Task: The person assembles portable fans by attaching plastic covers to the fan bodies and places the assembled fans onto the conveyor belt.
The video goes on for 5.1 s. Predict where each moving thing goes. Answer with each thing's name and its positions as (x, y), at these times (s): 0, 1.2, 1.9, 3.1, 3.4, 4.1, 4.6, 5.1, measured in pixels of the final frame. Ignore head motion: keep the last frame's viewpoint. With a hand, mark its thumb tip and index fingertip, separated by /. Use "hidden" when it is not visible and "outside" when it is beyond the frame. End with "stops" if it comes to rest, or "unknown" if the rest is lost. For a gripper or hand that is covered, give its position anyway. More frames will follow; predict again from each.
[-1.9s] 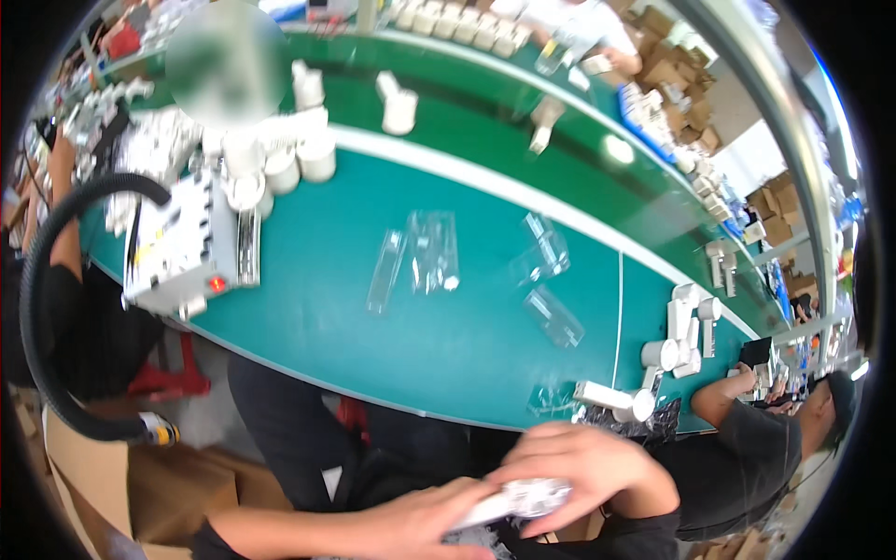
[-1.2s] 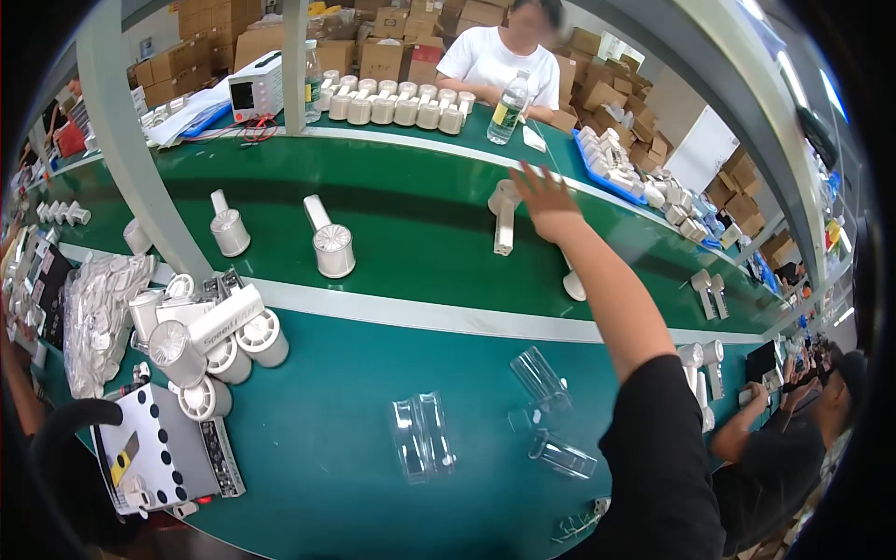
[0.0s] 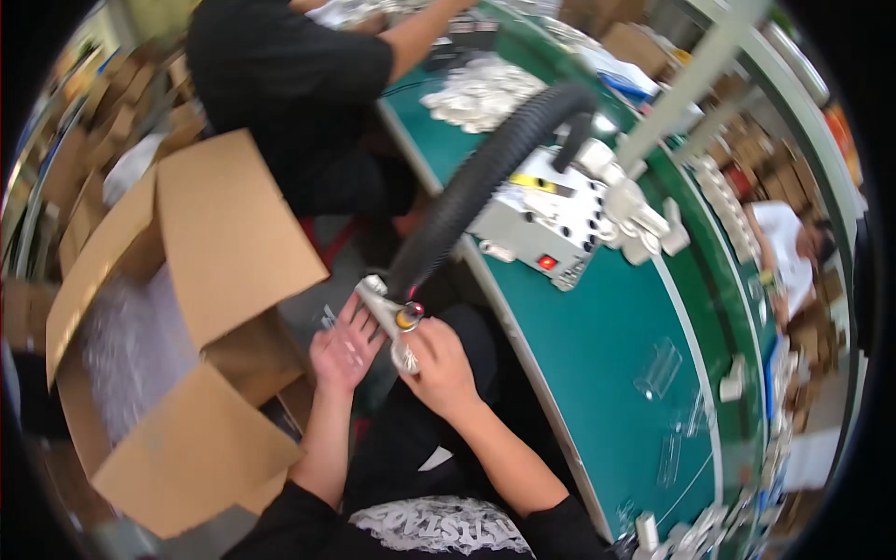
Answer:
white portable fan: (389, 322) (491, 477) (578, 476) (721, 379) (705, 301) (693, 279) stops
white portable fan: (648, 539) (648, 539) (648, 539) (648, 539) (647, 540) (646, 542) (429, 405) (370, 332)
clear plastic cover: (337, 333) (472, 471) (572, 467) (712, 362) (709, 287) (698, 262) stops
clear plastic cover: (651, 365) (651, 365) (651, 365) (651, 365) (654, 357) (361, 303) (364, 381) (328, 349)
left hand: (323, 336)/(357, 294) (522, 500)/(529, 394) (527, 551)/(583, 458) (652, 389)/(628, 363) (652, 369)/(635, 344) (381, 289)/(369, 277) (351, 361)/(390, 331) (306, 334)/(356, 298)
right hand: (403, 364)/(408, 335) (533, 484)/(506, 448) (568, 492)/(586, 495) (719, 400)/(732, 377) (687, 298)/(712, 297) outside/(661, 546) (441, 450)/(461, 415) (381, 370)/(396, 334)

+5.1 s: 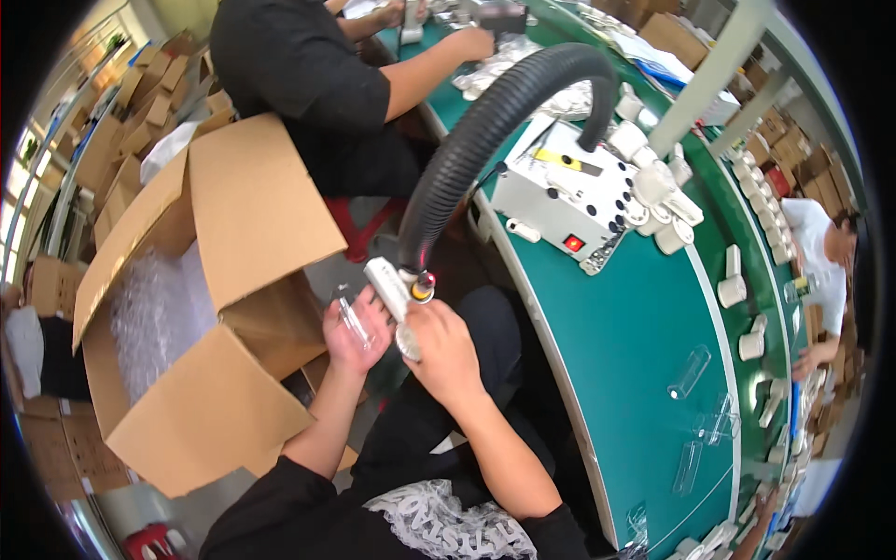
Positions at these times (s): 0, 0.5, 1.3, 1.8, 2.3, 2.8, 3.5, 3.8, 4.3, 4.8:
white portable fan: (396, 305) (498, 448) (594, 477) (563, 504) (520, 536) (540, 542) (734, 271) (715, 249) stops
white portable fan: (677, 557) (677, 557) (677, 557) (677, 557) (677, 557) (677, 557) (677, 557) (677, 557) outside (634, 497)
clear plastic cover: (353, 319) (418, 424) (576, 469) (545, 497) (509, 530) (534, 536) (732, 259) (721, 234) stops
clear plastic cover: (689, 372) (689, 372) (689, 372) (689, 372) (689, 372) (689, 372) (614, 375) (560, 358) (467, 327) (385, 298)
left hand: (331, 303)/(385, 272) (431, 437)/(429, 411) outside/(585, 462) (537, 518)/(543, 484) (493, 555)/(481, 531) outside/(505, 539) (612, 401)/(633, 350) (417, 299)/(407, 284) (408, 266)/(392, 253) (405, 285)/(404, 270)
right hand: (404, 343)/(421, 308) (504, 487)/(513, 439) (556, 506)/(575, 502) (572, 519)/(570, 480) (512, 551)/(525, 511) (525, 557)/(547, 519) (711, 263)/(721, 273) (772, 404)/(779, 381) outside/(701, 543) (661, 506)/(647, 511)

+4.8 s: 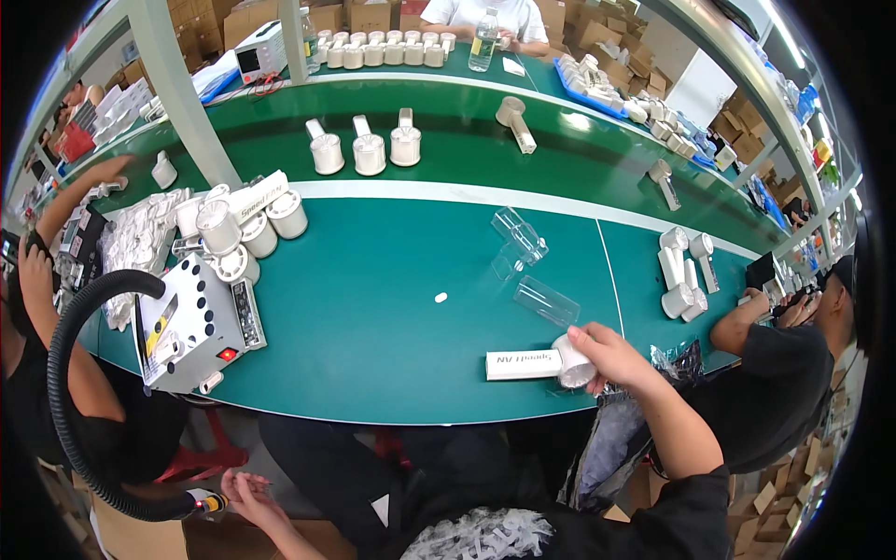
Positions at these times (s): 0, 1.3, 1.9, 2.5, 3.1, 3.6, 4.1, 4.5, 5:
white portable fan: (546, 364) (259, 496) (261, 485) (419, 500) (437, 500) (473, 514) (516, 403) (415, 156) (403, 152)
white portable fan: (515, 122) (515, 122) (515, 122) (515, 122) (515, 122) (515, 122) (515, 122) (515, 122) (480, 125)
clear plastic cover: (246, 493) (241, 533) (261, 522) (375, 521) (411, 523) (447, 525) (476, 408) (401, 138) (388, 138)
clear plastic cover: (508, 262) (508, 262) (508, 262) (508, 262) (508, 262) (508, 262) (508, 262) (503, 251) (337, 407)
left hand: (238, 476)/(229, 468) (220, 537)/(203, 484) (245, 521)/(239, 481) (374, 523)/(360, 499) outside/(393, 510) (470, 535)/(443, 527) (458, 465)/(405, 401) (530, 255)/(496, 217) (271, 476)/(258, 474)
right hand: (572, 344)/(575, 351) (268, 480)/(264, 489) (289, 501)/(271, 464) (457, 484)/(425, 478) (478, 492)/(463, 472) (490, 521)/(462, 494) (547, 401)/(534, 356) (410, 158)/(438, 149) (493, 103)/(476, 91)

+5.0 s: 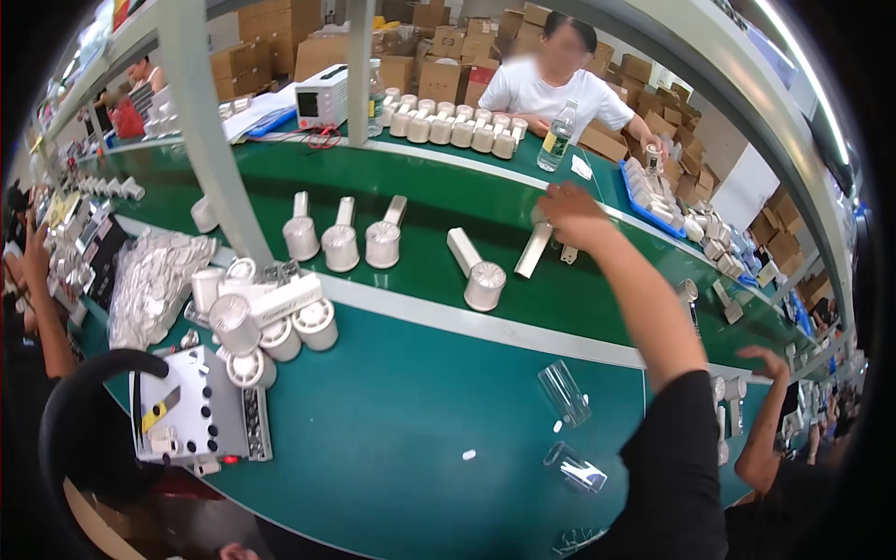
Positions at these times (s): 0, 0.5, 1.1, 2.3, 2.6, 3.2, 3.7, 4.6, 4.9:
white portable fan: (538, 241) (452, 491) outside outside outside outside outside outside outside
clear plastic cover: (340, 519) (215, 549) outside outside outside outside outside outside outside
left hand: (255, 552)/(241, 544) (222, 535)/(202, 529) outside/(195, 535) outside outside outside outside outside outside
right hand: (557, 221)/(541, 204) (493, 488)/(504, 441) outside outside outside outside outside outside outside

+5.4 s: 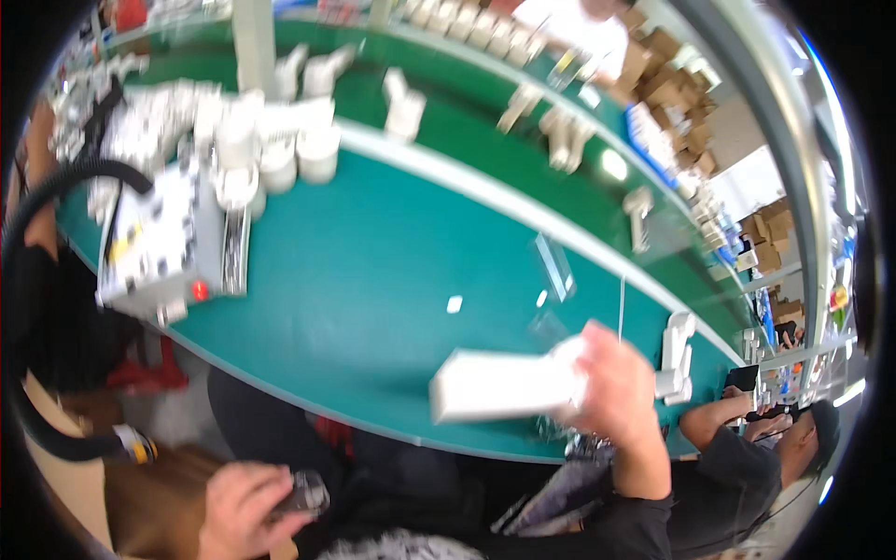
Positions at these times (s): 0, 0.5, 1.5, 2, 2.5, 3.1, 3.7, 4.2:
white portable fan: hidden hidden hidden hidden hidden (677, 369) (666, 377) (196, 451)
clear plastic cover: (301, 494) (274, 437) (342, 488) (345, 474) (340, 457) (176, 412) (178, 436) (175, 480)
left hand: (311, 513)/(290, 479) (294, 455)/(274, 418) (341, 509)/(318, 483) (344, 498)/(329, 476) (343, 476)/(323, 452) (167, 407)/(163, 390) (175, 417)/(168, 410) (162, 491)/(162, 449)
right hand: (560, 395)/(576, 375) (629, 173)/(645, 158) (370, 513)/(338, 478) (369, 490)/(359, 489) (402, 440)/(390, 445) (674, 374)/(685, 362) (651, 411)/(674, 395) (197, 456)/(198, 439)

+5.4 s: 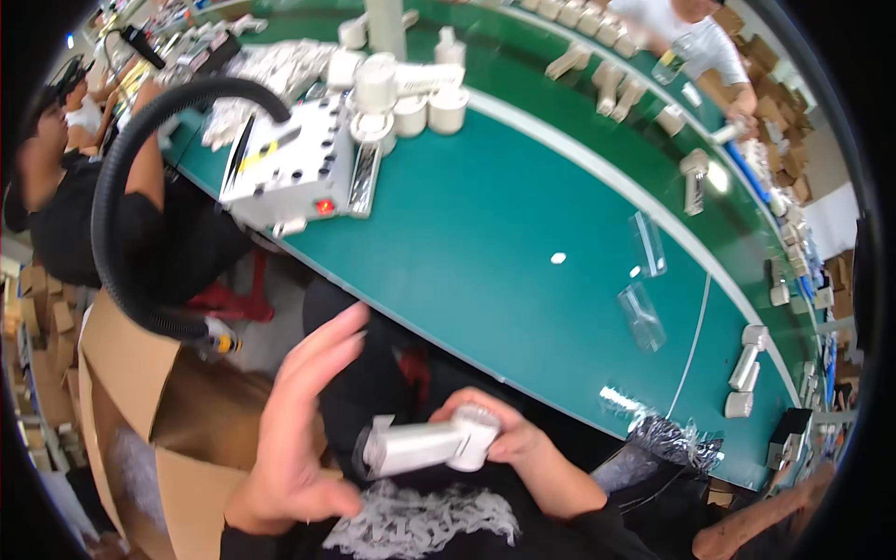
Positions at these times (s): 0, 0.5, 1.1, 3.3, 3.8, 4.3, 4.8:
white portable fan: (441, 442) (473, 463) (503, 457) hidden hidden hidden hidden
white portable fan: hidden hidden hidden hidden (285, 343) (306, 366) (406, 386)
clear plastic cover: (399, 448) (447, 466) (479, 462) hidden hidden hidden hidden
clear plastic cover: (647, 244) (647, 244) (647, 244) (312, 350) (276, 370) (320, 402) (379, 402)
left hand: (402, 500)/(376, 351) (451, 490)/(440, 454) (487, 481)/(478, 445) (299, 348)/(289, 332) (220, 379)/(240, 327) (279, 404)/(287, 380) (356, 434)/(339, 390)
right hand: (495, 455)/(442, 403) (481, 495)/(475, 429) (512, 468)/(506, 418) unknown

